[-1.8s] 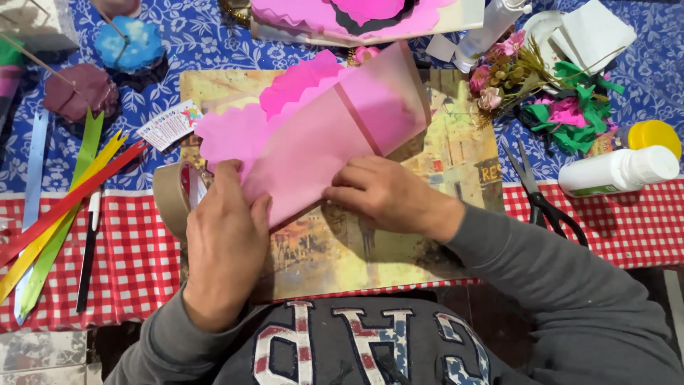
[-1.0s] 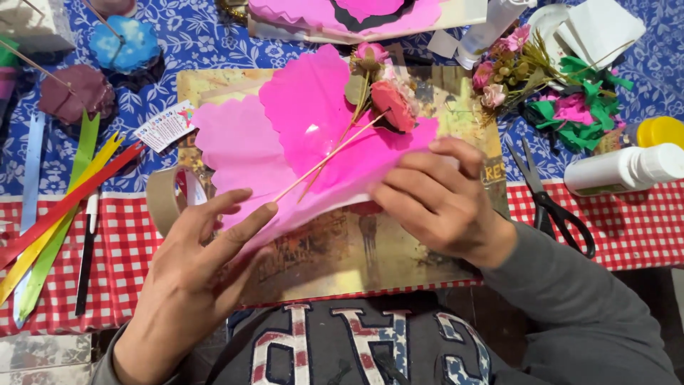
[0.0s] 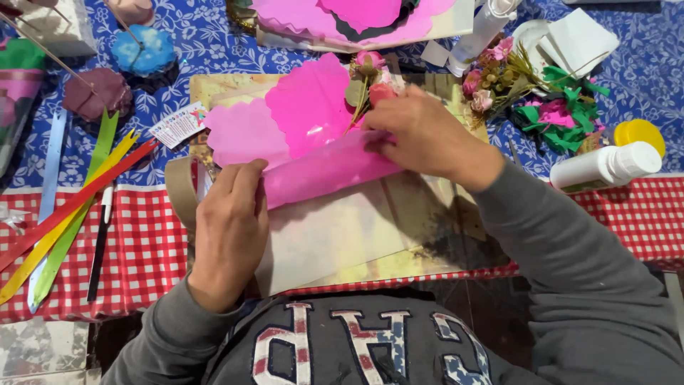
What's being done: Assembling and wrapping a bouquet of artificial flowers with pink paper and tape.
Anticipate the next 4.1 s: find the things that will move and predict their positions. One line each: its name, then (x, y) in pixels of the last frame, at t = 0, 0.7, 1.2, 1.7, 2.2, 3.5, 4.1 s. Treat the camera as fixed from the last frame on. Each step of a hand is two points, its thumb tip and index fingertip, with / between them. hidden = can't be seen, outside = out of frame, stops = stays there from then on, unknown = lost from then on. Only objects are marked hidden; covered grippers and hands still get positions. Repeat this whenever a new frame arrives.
left hand: (261, 189)/(263, 162) (266, 207)/(261, 186) (239, 219)/(241, 197) (304, 184)/(293, 181) (298, 186)/(297, 178) (295, 188)/(294, 179) (290, 192)/(293, 177)
right hand: (380, 149)/(372, 139) (345, 129)/(340, 120) (349, 128)/(341, 121) (360, 114)/(352, 109) (392, 102)/(367, 89) (397, 118)/(388, 110) (373, 120)/(363, 115)

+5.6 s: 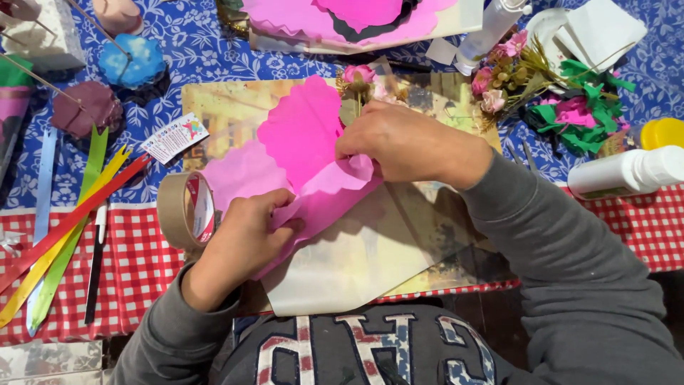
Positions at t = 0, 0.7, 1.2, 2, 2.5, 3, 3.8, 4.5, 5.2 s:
small bunch of artificial roses: (362, 91) (366, 88) (363, 85) (367, 78) (368, 79) (363, 76) (361, 75) (361, 74) (368, 69)
left hand: (297, 226)/(295, 206) (292, 229)/(284, 205) (274, 255)/(277, 212) (245, 269)/(252, 252) (233, 266)/(237, 242) (230, 278)/(235, 243) (224, 252)/(206, 256) (229, 280)/(214, 278) (292, 222)/(292, 207)
right hand: (368, 165)/(343, 160) (361, 157)/(333, 147) (371, 153)/(345, 156) (379, 144)/(344, 148) (377, 147)/(344, 153) (378, 150)/(351, 157) (363, 141)/(350, 131) (369, 132)/(358, 140) (370, 127)/(357, 122)

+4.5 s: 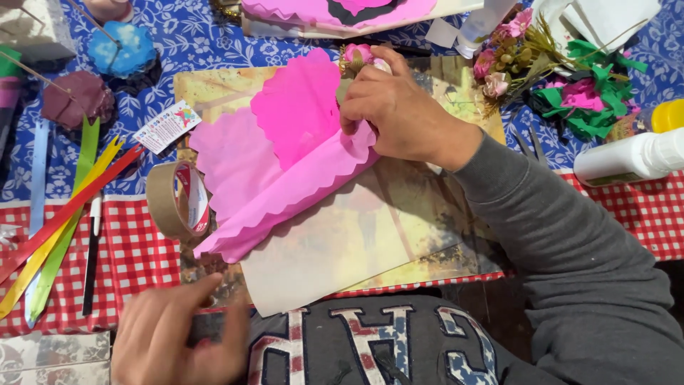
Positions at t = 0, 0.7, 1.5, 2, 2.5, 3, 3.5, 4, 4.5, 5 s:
small bunch of artificial roses: (358, 64) (362, 58) (377, 75) (369, 84) (367, 65) (375, 75) (370, 75) (365, 75) stops
left hand: (230, 276)/(216, 274) (293, 217)/(292, 202) (294, 216)/(292, 201) (292, 216)/(291, 202) (293, 215)/(290, 197) stops
right hand: (368, 124)/(357, 132) (369, 118)/(355, 113) (362, 83)/(353, 64) (349, 120)/(343, 62) (359, 106)/(353, 83) (391, 52)/(395, 50) (379, 70)/(387, 72) (374, 73)/(385, 74) (372, 74)/(383, 73) (376, 65)/(384, 66)

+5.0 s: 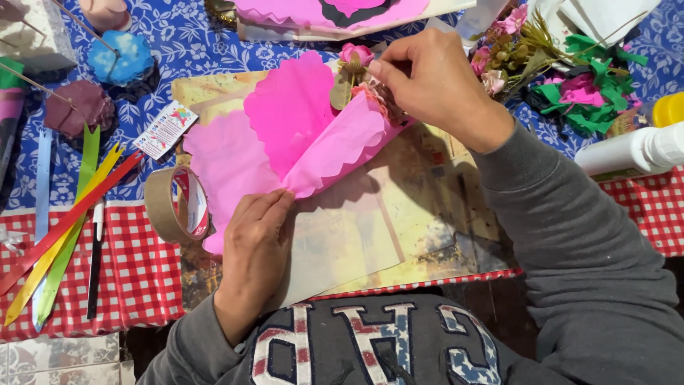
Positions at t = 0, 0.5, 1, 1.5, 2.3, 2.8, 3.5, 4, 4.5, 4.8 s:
pink scalloped wrapping paper: (291, 150) (290, 147) (288, 146) (288, 154) (300, 163) stops
roll of packing tape: (177, 204) (177, 204) (177, 204) (177, 204) (190, 210) (141, 277) (133, 358) (131, 370) outside (161, 271)
left hand: (292, 214)/(291, 194) (291, 213)/(288, 201) (297, 232)/(288, 203) (297, 235)/(283, 202) (189, 256)/(181, 241) (211, 281)/(200, 260) (208, 345)/(203, 332) (163, 316)/(210, 299) (228, 341)/(223, 310) (231, 346)/(231, 331)
right hand: (375, 64)/(383, 65) (328, 196)/(317, 188) (335, 190)/(332, 182) (340, 184)/(344, 172) (205, 255)/(205, 220) (167, 311)/(160, 291) outside/(186, 375) outside outside (193, 312)/(192, 291)

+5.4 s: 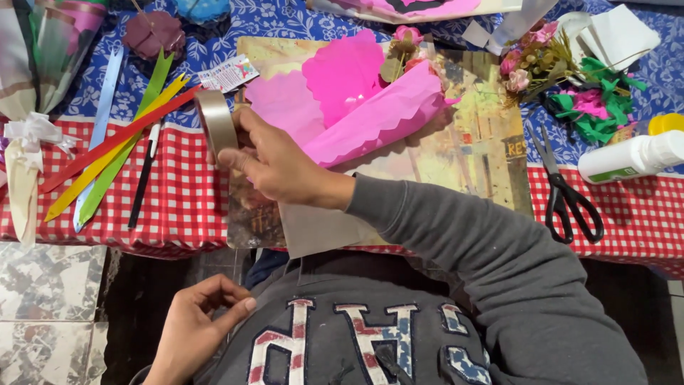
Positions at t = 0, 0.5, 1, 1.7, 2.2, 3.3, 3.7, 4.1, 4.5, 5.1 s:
roll of packing tape: (219, 128) (229, 166) (242, 195) (255, 197) stops
black-handled scissors: (559, 183) (559, 183) (559, 183) (558, 191) (569, 195) (284, 284) (457, 262) (566, 205) (579, 194) (579, 194)
left hand: (250, 306)/(246, 305) (250, 298)/(246, 307) (248, 292)/(245, 300) (242, 296)/(240, 301) (242, 297)/(240, 302) (235, 321)/(230, 329) (213, 357)/(197, 336) (384, 206)/(356, 191) (399, 169)/(395, 164) (367, 132)/(358, 112)
right hand: (221, 154)/(216, 129) (241, 203)/(238, 175) (286, 223)/(256, 182) (569, 225)/(586, 200) (588, 235)/(604, 208) (301, 317)/(324, 293) (487, 296)/(456, 244) (582, 242)/(589, 198) (434, 185)/(419, 134) (395, 158)/(394, 160)

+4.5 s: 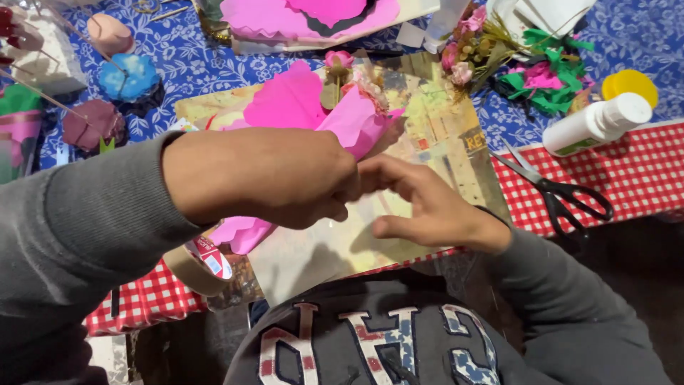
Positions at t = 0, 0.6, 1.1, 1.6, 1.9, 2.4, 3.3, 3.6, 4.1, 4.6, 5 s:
pink scalloped wrapping paper: (305, 120) (305, 120) (300, 157) (301, 156) stops
left hand: (335, 218)/(333, 210) (307, 174)/(295, 153) (296, 212)/(291, 187) (295, 209)/(298, 202) (297, 218)/(296, 206) (293, 198)/(292, 193) (295, 198)/(282, 186) (297, 197)/(282, 184) (297, 199)/(284, 184) (294, 201)/(285, 185) (299, 199)/(280, 188)
right hand: (372, 228)/(352, 171) (344, 191)/(345, 192) (395, 219)/(395, 219) (375, 239)/(373, 238) (360, 233)/(362, 231) (330, 215)/(334, 212) (300, 195)/(313, 213) (299, 196)/(314, 212) (302, 197)/(315, 212) (302, 194)/(316, 213) (295, 195)/(318, 218)

